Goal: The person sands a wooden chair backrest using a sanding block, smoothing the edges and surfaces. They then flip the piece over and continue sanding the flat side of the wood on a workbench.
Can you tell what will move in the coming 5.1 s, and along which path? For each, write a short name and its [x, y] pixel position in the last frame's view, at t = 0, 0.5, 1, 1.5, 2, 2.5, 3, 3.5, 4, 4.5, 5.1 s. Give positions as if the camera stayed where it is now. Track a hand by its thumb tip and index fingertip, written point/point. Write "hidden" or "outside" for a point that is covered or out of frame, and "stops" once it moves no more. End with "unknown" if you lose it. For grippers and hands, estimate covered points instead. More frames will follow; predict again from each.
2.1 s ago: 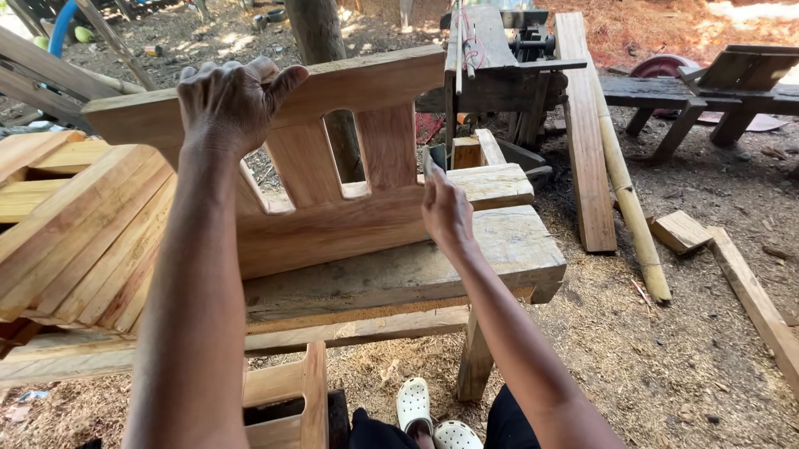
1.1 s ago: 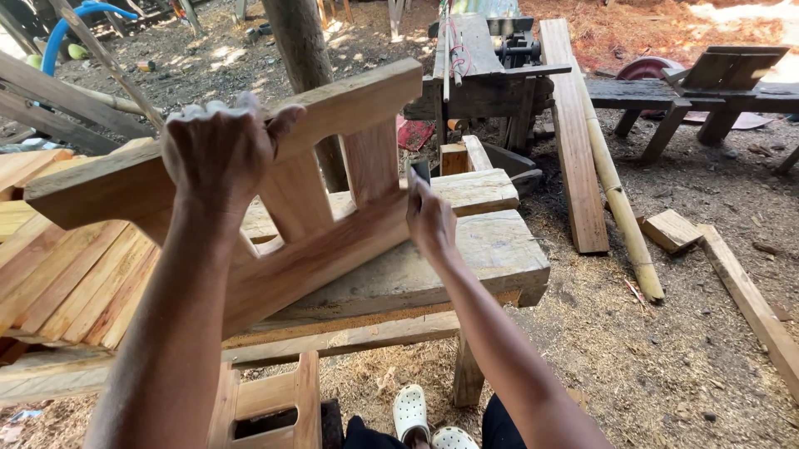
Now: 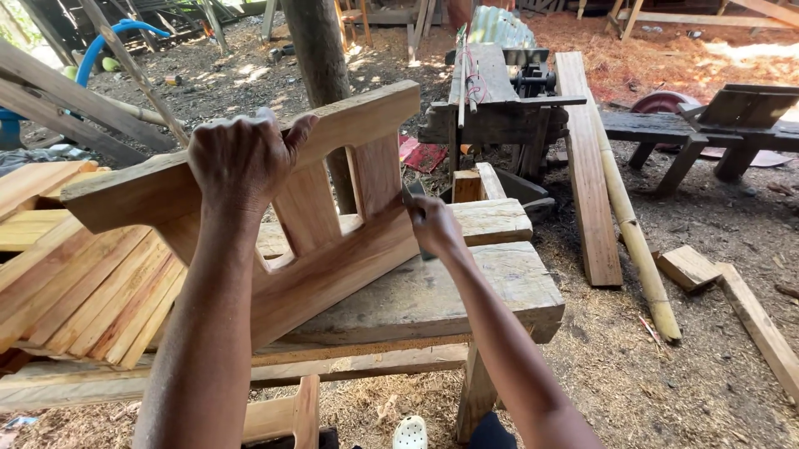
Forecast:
slatted wooden chair backrest: [308, 217] [305, 220] [304, 216] [303, 210] [295, 210] stops
folded gray sandpaper: [417, 217] [423, 212] [409, 191] [411, 203] [397, 230] [409, 209] [399, 210] [397, 219] [402, 201] stops
left hand: [313, 119]/[261, 151] [312, 121]/[259, 151] [306, 121]/[253, 153] [308, 120]/[257, 156] [304, 111]/[253, 151] stops
right hand: [413, 207]/[404, 202] [400, 192]/[400, 202] [402, 180]/[403, 196] [407, 193]/[406, 197] [394, 229]/[390, 219] [401, 206]/[405, 186] [395, 205]/[393, 190] [392, 215]/[389, 200] [397, 203]/[401, 187] [398, 201]/[396, 184] [398, 201]/[394, 190]

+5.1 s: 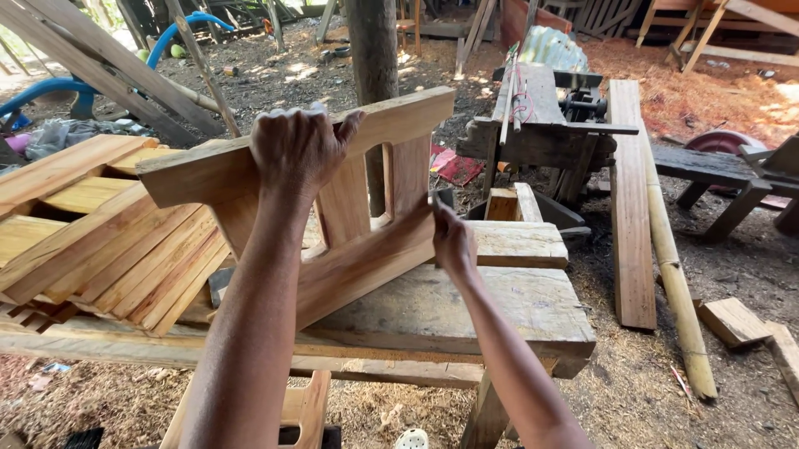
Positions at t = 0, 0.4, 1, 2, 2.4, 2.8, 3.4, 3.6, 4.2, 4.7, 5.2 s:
folded gray sandpaper: [442, 215] [447, 207] [458, 202] [485, 190] [474, 242] [469, 232] [469, 242] [459, 228] [458, 233] [459, 230] [463, 240]
left hand: [361, 116]/[313, 155] [363, 113]/[315, 151] [361, 117]/[313, 156] [358, 132]/[310, 161] [360, 134]/[308, 160] [360, 137]/[307, 166] [352, 140]/[298, 170] [354, 140]/[304, 163] [347, 143]/[296, 173] [344, 143]/[291, 168] [345, 139]/[298, 159]
right hand: [438, 213]/[435, 202] [444, 207]/[443, 198] [455, 196]/[453, 187] [476, 182]/[472, 181] [461, 220]/[459, 233] [457, 217]/[457, 226] [453, 220]/[451, 232] [449, 215]/[450, 228] [450, 212]/[449, 224] [448, 209]/[448, 225] [452, 211]/[455, 226]

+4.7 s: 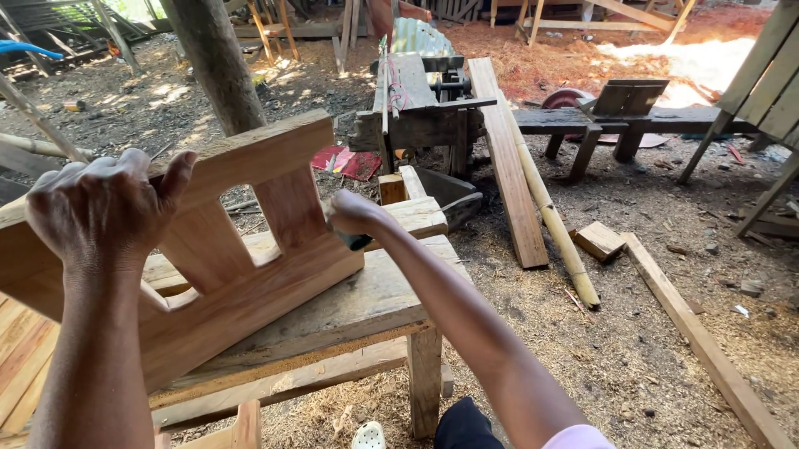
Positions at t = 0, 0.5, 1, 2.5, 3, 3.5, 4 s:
slatted wooden chair backrest: [208, 249] [205, 247] [199, 254] [192, 257] [195, 254] [192, 249] [189, 248]
folded gray sandpaper: [348, 232] [353, 241] [354, 229] [352, 244] [355, 243] [368, 241] [338, 234]
left hand: [185, 169]/[126, 208] [183, 165]/[132, 197] [183, 168]/[131, 211] [192, 159]/[139, 196] [190, 156]/[139, 196] [182, 152]/[132, 196] [177, 144]/[126, 190]
right hand: [332, 214]/[337, 229] [336, 215]/[342, 229] [338, 215]/[339, 226] [334, 223]/[341, 239] [340, 223]/[341, 237] [364, 229]/[367, 219] [337, 229]/[340, 240]

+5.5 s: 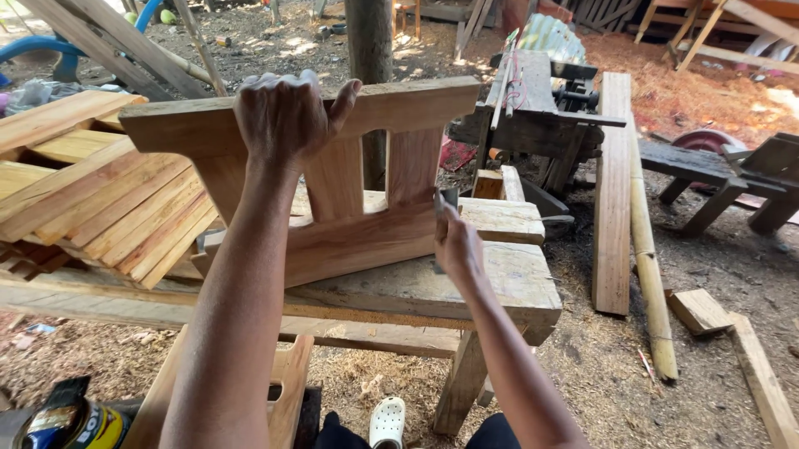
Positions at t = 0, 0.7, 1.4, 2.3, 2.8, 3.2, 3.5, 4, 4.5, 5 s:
folded gray sandpaper: [443, 220] [443, 206] [477, 230] [445, 230] [444, 212] [442, 217] [442, 218] [440, 219] [444, 216] [453, 208]
left hand: [356, 84]/[301, 119] [340, 74]/[304, 118] stops
right hand: [442, 219]/[440, 212] [442, 189]/[434, 197] [475, 224]/[475, 215] [443, 226]/[449, 206] [436, 210]/[444, 187] [437, 215]/[442, 191] [438, 214]/[441, 193] [432, 217]/[437, 197] [435, 216]/[441, 200] [439, 209]/[445, 189]

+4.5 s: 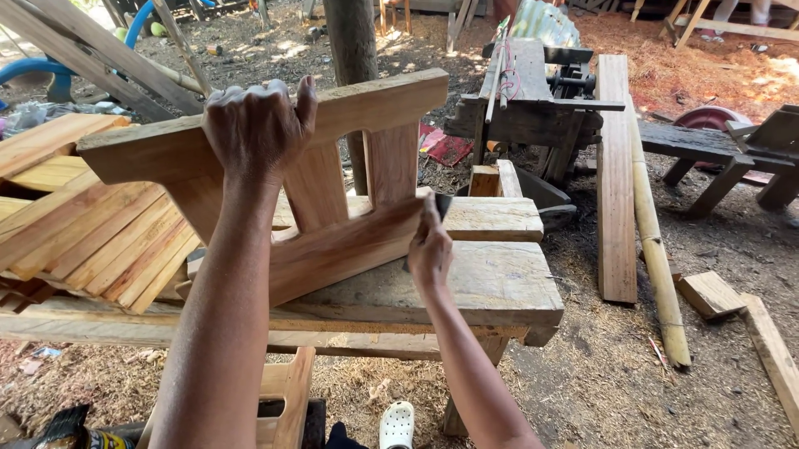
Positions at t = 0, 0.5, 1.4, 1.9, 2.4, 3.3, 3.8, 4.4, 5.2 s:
folded gray sandpaper: [432, 220] [440, 211] [427, 210] [442, 202] [436, 201] [445, 206] [434, 205] [425, 187] [419, 226]
right hand: [423, 220]/[429, 202] [426, 213]/[431, 192] [422, 214]/[430, 192] [431, 206]/[441, 193] [423, 204]/[428, 187] [446, 195]/[448, 177] [427, 195]/[424, 182] [422, 189]/[418, 192] [415, 225]/[416, 203]

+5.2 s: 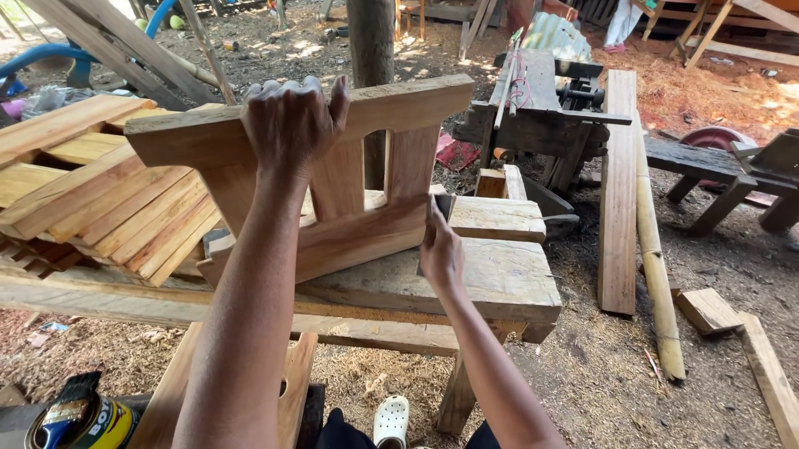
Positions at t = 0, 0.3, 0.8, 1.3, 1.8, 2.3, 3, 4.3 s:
folded gray sandpaper: [434, 224] [453, 250] [454, 218] [434, 229] [487, 260] [497, 258] stops
right hand: [430, 224]/[432, 203] [447, 250]/[450, 233] [445, 218]/[450, 196] [434, 237]/[432, 219] [492, 224]/[494, 232] [418, 213]/[438, 179] [428, 178]/[421, 166] [463, 109]/[465, 99]

